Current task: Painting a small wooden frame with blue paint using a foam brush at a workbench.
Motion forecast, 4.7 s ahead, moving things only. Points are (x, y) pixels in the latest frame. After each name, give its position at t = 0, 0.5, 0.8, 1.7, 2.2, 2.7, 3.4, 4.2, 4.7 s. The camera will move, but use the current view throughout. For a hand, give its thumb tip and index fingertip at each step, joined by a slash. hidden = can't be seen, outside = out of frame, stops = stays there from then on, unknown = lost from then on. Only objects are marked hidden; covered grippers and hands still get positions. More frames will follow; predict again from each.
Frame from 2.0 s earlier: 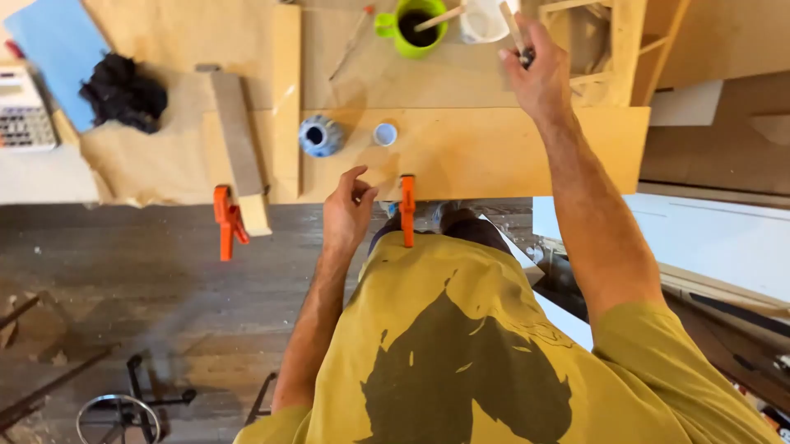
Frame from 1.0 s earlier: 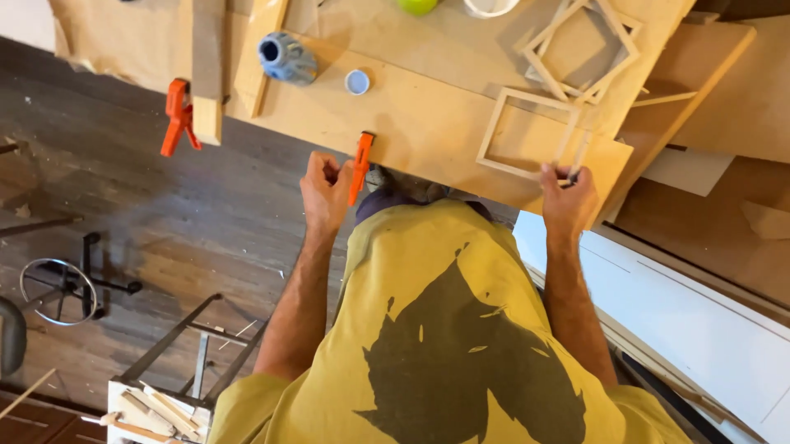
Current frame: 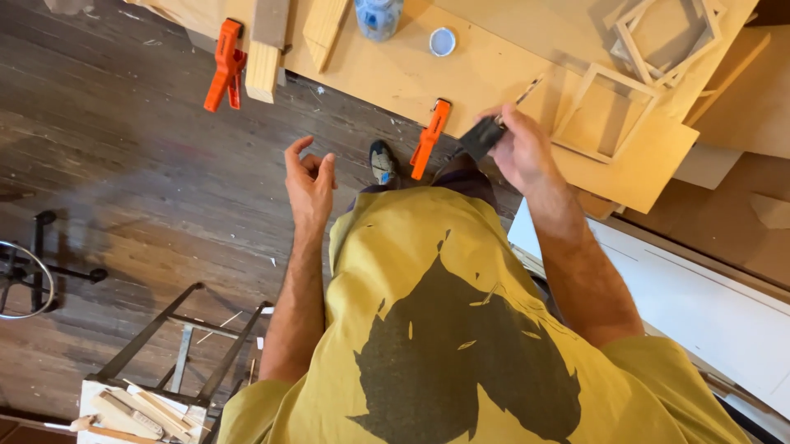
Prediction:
black foam brush with wooden handle: (500, 120) (504, 66) (485, 29) (479, 42) (475, 37) (635, 122) (742, 143) (682, 87) (674, 82)
small square wooden frame: (605, 113) (605, 113) (605, 113) (605, 113) (605, 113) (605, 113) (575, 106) (580, 118) (570, 115)
left hand: (327, 157)/(310, 140) (318, 159)/(304, 147) (320, 163)/(306, 150) (325, 151)/(311, 139) (354, 142)/(344, 131) (506, 128)/(500, 113) (519, 116)/(522, 101) (528, 130)/(529, 121) (511, 129)/(516, 122)
right hand: (509, 103)/(479, 116) (497, 64)/(497, 63) (476, 29)/(480, 22) (471, 47)/(476, 36) (467, 44)/(470, 33) (642, 127)/(645, 120) (774, 147)/(758, 147) (709, 75)/(702, 73) (695, 70)/(687, 66)

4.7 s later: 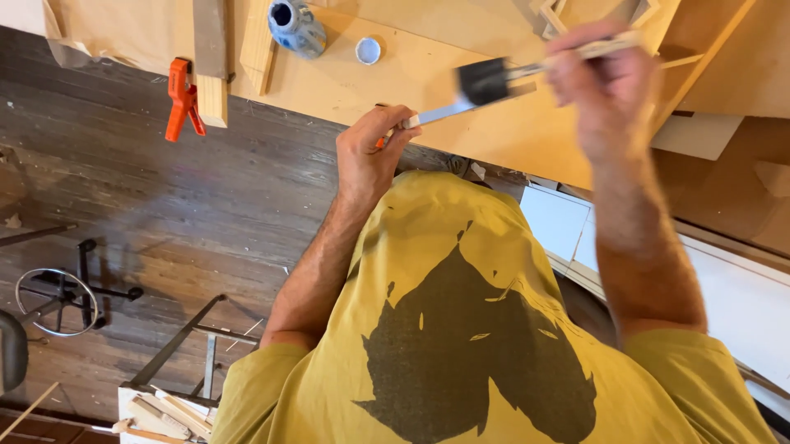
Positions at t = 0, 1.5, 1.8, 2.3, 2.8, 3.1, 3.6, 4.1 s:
black foam brush with wooden handle: (546, 65) (629, 72) (553, 93) (634, 75) (509, 79) (459, 54) (393, 44) (429, 50)
small square wooden frame: (459, 109) (464, 119) (464, 121) (459, 121) (441, 124) (363, 138) (329, 135) (416, 112)
left hand: (417, 128)/(415, 121) (409, 136)/(407, 130) (416, 136)/(414, 130) (407, 141)/(400, 134) (403, 146)/(397, 122) (332, 168)/(327, 152) (313, 172)/(309, 160) (383, 127)/(383, 116)
right hand: (560, 52)/(554, 48) (645, 61)/(639, 56) (570, 83)/(570, 79) (647, 73)/(644, 64) (493, 115)/(503, 94) (465, 48)/(458, 44) (397, 42)/(397, 35) (445, 36)/(447, 33)

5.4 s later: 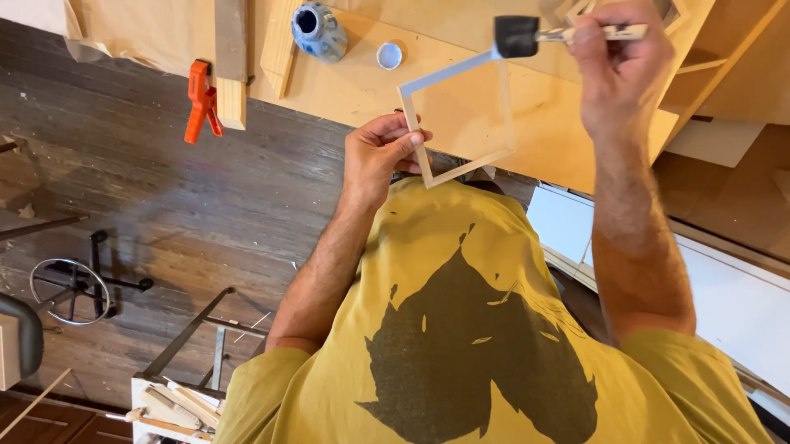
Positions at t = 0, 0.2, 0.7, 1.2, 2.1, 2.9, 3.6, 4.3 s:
black foam brush with wooden handle: (568, 35) (529, 51) (562, 47) (580, 54) (567, 61) (584, 61) (574, 85) (425, 49)
small square wooden frame: (459, 118) (459, 123) (462, 127) (456, 126) (459, 126) (457, 117) (405, 101) (363, 148)
left hand: (420, 135)/(419, 124) (420, 135)/(421, 123) (419, 143)/(420, 129) (411, 146)/(413, 132) (416, 142)/(417, 128) (417, 140)/(417, 126) (374, 134)/(371, 123) (334, 172)/(331, 158)
right hand: (583, 19)/(586, 24) (544, 40)/(547, 38) (584, 33)/(583, 32) (606, 48)/(603, 46) (599, 50)/(595, 48) (610, 56)/(622, 61) (596, 73)/(594, 86) (430, 51)/(429, 44)

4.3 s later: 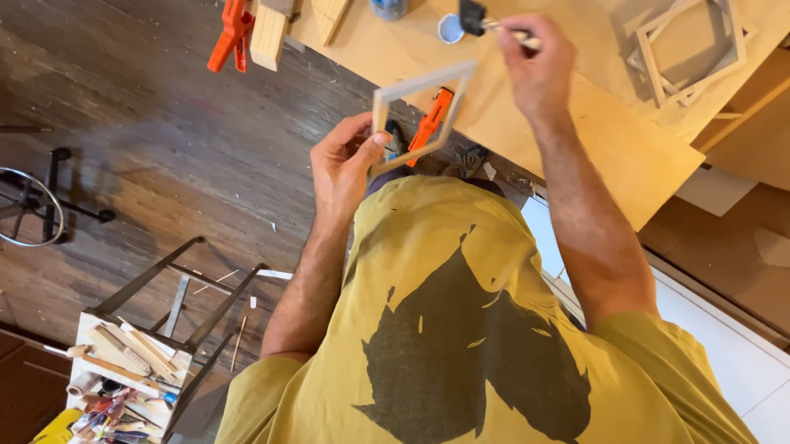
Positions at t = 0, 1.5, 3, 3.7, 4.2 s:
black foam brush with wooden handle: (497, 28) (494, 26) (540, 100) (633, 46) (671, 33)
small square wooden frame: (420, 117) (332, 108) (485, 115) (477, 103) (472, 96)
left hand: (383, 136)/(382, 120) (305, 139)/(284, 117) (443, 131)/(444, 113) (437, 123)/(436, 106) (431, 118)/(429, 101)
right hand: (501, 32)/(502, 25) (499, 33)/(496, 22) (569, 89)/(570, 78) (667, 27)/(669, 24) (704, 17)/(702, 14)

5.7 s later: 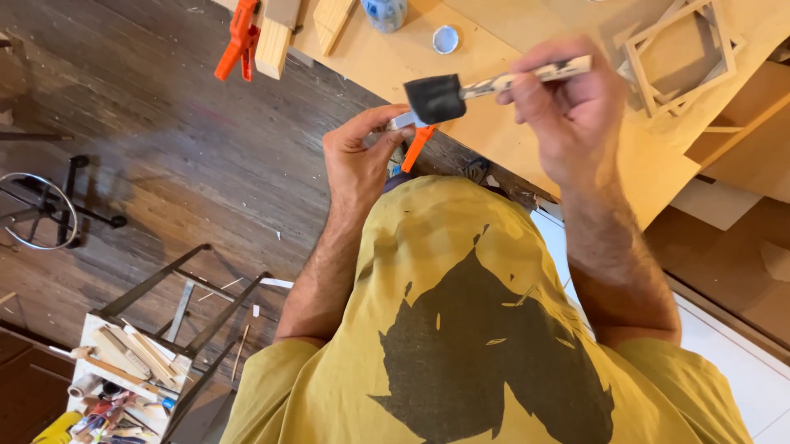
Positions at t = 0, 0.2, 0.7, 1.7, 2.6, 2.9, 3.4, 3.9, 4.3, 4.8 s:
black foam brush with wooden handle: (496, 84) (620, 41) (650, 68) (536, 21) (506, 49) (490, 63) (518, 56) (595, 43) (605, 41) (550, 57)
small square wooden frame: (447, 104) (427, 99) (412, 71) (412, 99) (456, 114) (451, 116) (452, 117) (447, 114) (447, 112) (454, 112)
left hand: (411, 127)/(407, 110) (399, 122)/(393, 109) (377, 101)/(372, 62) (369, 113)/(365, 107) (411, 114)/(410, 103) (407, 117)/(406, 105) (404, 118)/(403, 106) (399, 119)/(400, 107) (400, 119)/(398, 109) (415, 136)/(418, 123)
right hand: (521, 72)/(521, 64) (638, 28)/(645, 28) (685, 64)/(686, 61) (566, 14)/(563, 7) (524, 46)/(531, 34) (502, 61)/(506, 51) (540, 50)/(543, 37) (616, 36)/(623, 29) (628, 33)/(632, 32) (582, 21)/(584, 25)

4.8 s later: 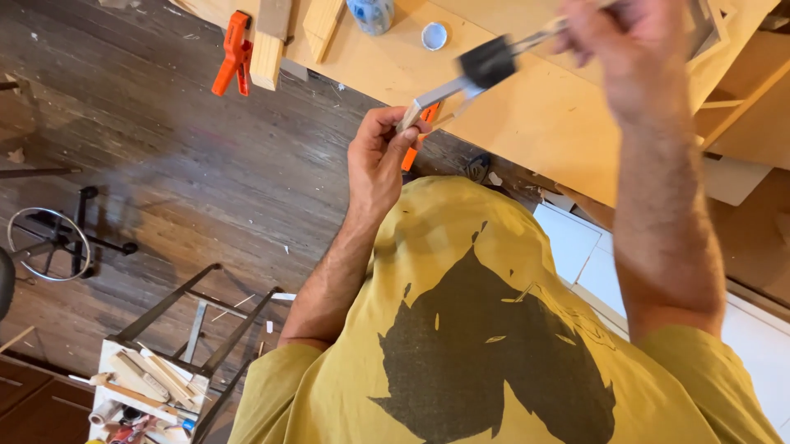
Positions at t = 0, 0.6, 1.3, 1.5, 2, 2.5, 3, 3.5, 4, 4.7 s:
black foam brush with wooden handle: (537, 38) outside (584, 37) (496, 71) (437, 90) (507, 63) (531, 83) (553, 66) (506, 100) (472, 61)
small square wooden frame: (447, 102) (438, 94) (399, 75) (399, 73) (423, 93) (431, 103) (437, 101) (438, 100) (463, 71) (472, 74)
left hand: (410, 130)/(412, 117) (391, 119)/(389, 108) (374, 98)/(363, 97) (385, 99)/(375, 93) (395, 112)/(385, 106) (399, 120)/(389, 114) (400, 113)/(390, 113) (399, 113)/(388, 112) (400, 109)/(402, 101) (408, 110)/(410, 104)
right hand: outside/(568, 3) outside (605, 60)/(619, 56) (520, 88)/(525, 75) (453, 102)/(460, 89) (521, 75)/(531, 68) (546, 107)/(568, 98) (566, 85)/(583, 85) (520, 116)/(511, 120) (478, 84)/(476, 86)

